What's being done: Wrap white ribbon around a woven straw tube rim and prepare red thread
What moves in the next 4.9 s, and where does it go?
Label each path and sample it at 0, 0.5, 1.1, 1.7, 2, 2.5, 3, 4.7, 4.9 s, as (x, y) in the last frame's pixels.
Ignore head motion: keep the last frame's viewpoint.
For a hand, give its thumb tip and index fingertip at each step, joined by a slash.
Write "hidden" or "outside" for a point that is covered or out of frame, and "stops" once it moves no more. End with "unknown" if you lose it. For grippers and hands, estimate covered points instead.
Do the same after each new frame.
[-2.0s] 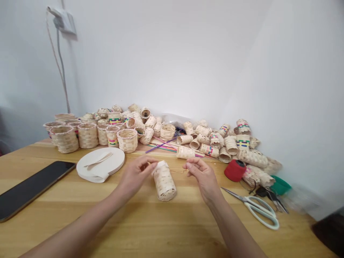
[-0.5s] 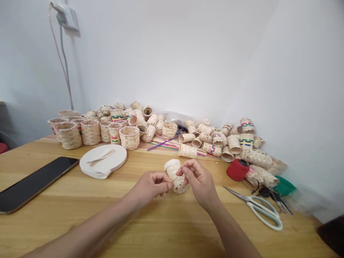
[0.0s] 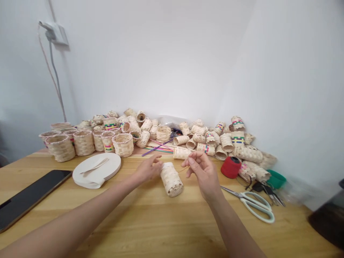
woven straw tube: (171, 179) (167, 178) (157, 216) (148, 214) (149, 210) (148, 210) (148, 209) hidden (179, 215)
white ribbon strip: (167, 166) (166, 171) (155, 217) (148, 210) (152, 207) (153, 204) (152, 203) (126, 186) (132, 185)
needle with red thread: (183, 169) (190, 167) (172, 183) hidden hidden hidden hidden hidden hidden
left hand: (165, 161)/(163, 158) (158, 172)/(157, 177) (142, 205)/(148, 217) (142, 206)/(153, 192) (144, 206)/(154, 202) (145, 202)/(153, 200) (146, 201)/(153, 200) (104, 164)/(105, 173) (100, 168)/(104, 175)
right hand: (189, 158)/(189, 158) (199, 152)/(199, 146) (173, 175)/(167, 169) (162, 203)/(165, 205) (162, 202)/(165, 202) (157, 205)/(162, 201) (159, 201)/(160, 205) unknown

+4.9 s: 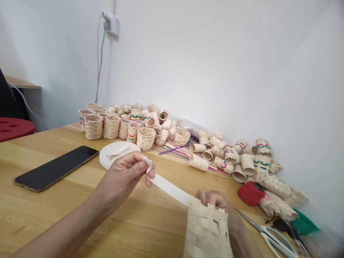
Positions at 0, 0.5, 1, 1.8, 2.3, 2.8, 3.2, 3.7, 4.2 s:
woven straw tube: (207, 233) (204, 229) (178, 225) (180, 211) (181, 211) (181, 212) (183, 212) (183, 212) (180, 212)
white ribbon strip: (168, 186) (168, 188) (167, 218) (185, 222) (187, 212) (188, 210) (188, 210) (189, 208) (186, 205)
left hand: (151, 163)/(149, 169) (155, 170)/(154, 177) (167, 221)/(178, 237) (180, 217)/(189, 227) (183, 210)/(190, 214) (186, 206)/(187, 213) (186, 202)/(186, 212) (187, 203)/(188, 212) (186, 195)/(190, 195)
right hand: (215, 214)/(214, 214) (213, 204)/(211, 208) (194, 206)/(193, 210) (186, 208)/(189, 214) (193, 205)/(186, 211) (190, 204)/(187, 211) (191, 205)/(187, 212) (193, 208)/(187, 213) (194, 206)/(186, 210)

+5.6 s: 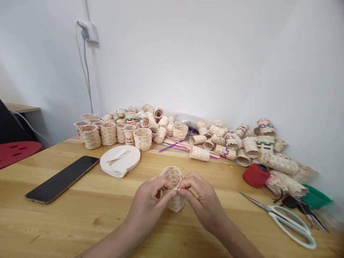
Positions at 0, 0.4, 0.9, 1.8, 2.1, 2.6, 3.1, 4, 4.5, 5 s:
woven straw tube: (174, 188) (172, 190) (174, 196) (170, 199) (170, 199) (173, 192) (168, 179) (164, 177) (161, 176) (167, 183)
white ribbon strip: (175, 190) (173, 190) (173, 196) (171, 196) (170, 196) (177, 190) (171, 172) (167, 166) (165, 167) (169, 171)
needle with red thread: (180, 183) (177, 183) (177, 188) (175, 190) (178, 189) (189, 179) (193, 177) (181, 185) (174, 200) (183, 192)
left hand: (174, 190)/(171, 196) (173, 183)/(174, 196) (175, 191)/(172, 199) (170, 192)/(168, 202) (171, 199)/(174, 200) (177, 188)/(179, 193) (164, 195)/(172, 200) (162, 192)/(168, 194) (166, 193)/(168, 195) (168, 195)/(171, 201)
right hand: (180, 189)/(181, 195) (180, 189)/(179, 192) (178, 193)/(178, 200) (178, 194)/(177, 199) (180, 194)/(179, 200) (189, 187)/(185, 190) (198, 189)/(191, 184) (185, 183)/(185, 191) (177, 203)/(177, 212) (187, 192)/(185, 199)

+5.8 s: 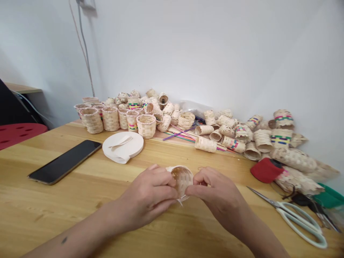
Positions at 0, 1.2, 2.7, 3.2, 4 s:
woven straw tube: (178, 182) (178, 191) (169, 202) (167, 208) (169, 217)
white ribbon strip: (180, 169) (182, 205) (176, 198) (175, 203) (176, 211)
needle with red thread: (186, 192) (179, 192) (171, 189) (171, 193) (172, 199)
left hand: (176, 195)/(179, 201) (176, 202)/(179, 208) (173, 197)/(172, 201) (173, 202)/(171, 204) (173, 208)/(170, 212)
right hand: (196, 187)/(189, 197) (182, 189)/(183, 207) (178, 191)/(176, 200) (178, 195)/(176, 208) (179, 201)/(176, 213)

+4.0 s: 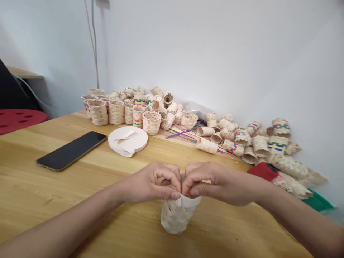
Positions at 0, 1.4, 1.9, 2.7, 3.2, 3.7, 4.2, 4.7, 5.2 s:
woven straw tube: (180, 206) (178, 210) (176, 204) (177, 174) (181, 174) (177, 173) (166, 161) (158, 146) (171, 154)
white ribbon strip: (186, 201) (186, 200) (185, 191) (182, 175) (183, 176) (182, 170) (173, 157) (164, 149) (177, 164)
needle with red thread: (182, 191) (183, 190) (184, 180) (183, 164) (189, 175) (182, 170) (177, 182) (237, 163) (182, 168)
left hand: (184, 199)/(180, 202) (185, 195)/(182, 200) (184, 185)/(180, 192) (179, 173)/(184, 177) (180, 178)/(189, 172) (180, 172)/(184, 178) (172, 162)/(172, 169) (163, 151)/(163, 157) (173, 166)/(174, 170)
right hand: (188, 193)/(186, 204) (187, 191)/(192, 200) (188, 183)/(186, 181) (187, 172)/(185, 171) (192, 172)/(189, 177) (191, 176)/(185, 175) (188, 200)/(181, 212) (255, 156)/(253, 156) (183, 173)/(183, 173)

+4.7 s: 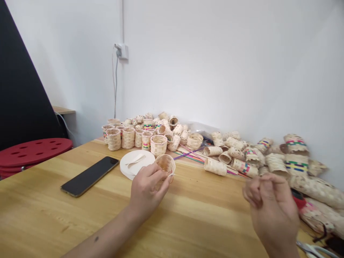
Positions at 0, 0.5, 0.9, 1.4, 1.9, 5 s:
woven straw tube: (164, 171) (175, 179) (172, 175) (163, 172) (183, 201) (169, 206)
white ribbon strip: (170, 174) (182, 190) (180, 184) (170, 176) (185, 193) (178, 193)
needle with red thread: (242, 188) (189, 194) (200, 201) (236, 174) (201, 183) (225, 189)
left hand: (169, 176)/(169, 182) (179, 192)/(180, 196) (175, 186)/(175, 190) (167, 176)/(166, 181) (184, 192)/(185, 198) unknown
right hand: (258, 181)/(256, 181) (189, 200)/(190, 200) (200, 191)/(202, 201) (238, 175)/(238, 179) (197, 201)/(194, 194) (240, 218)/(235, 214)

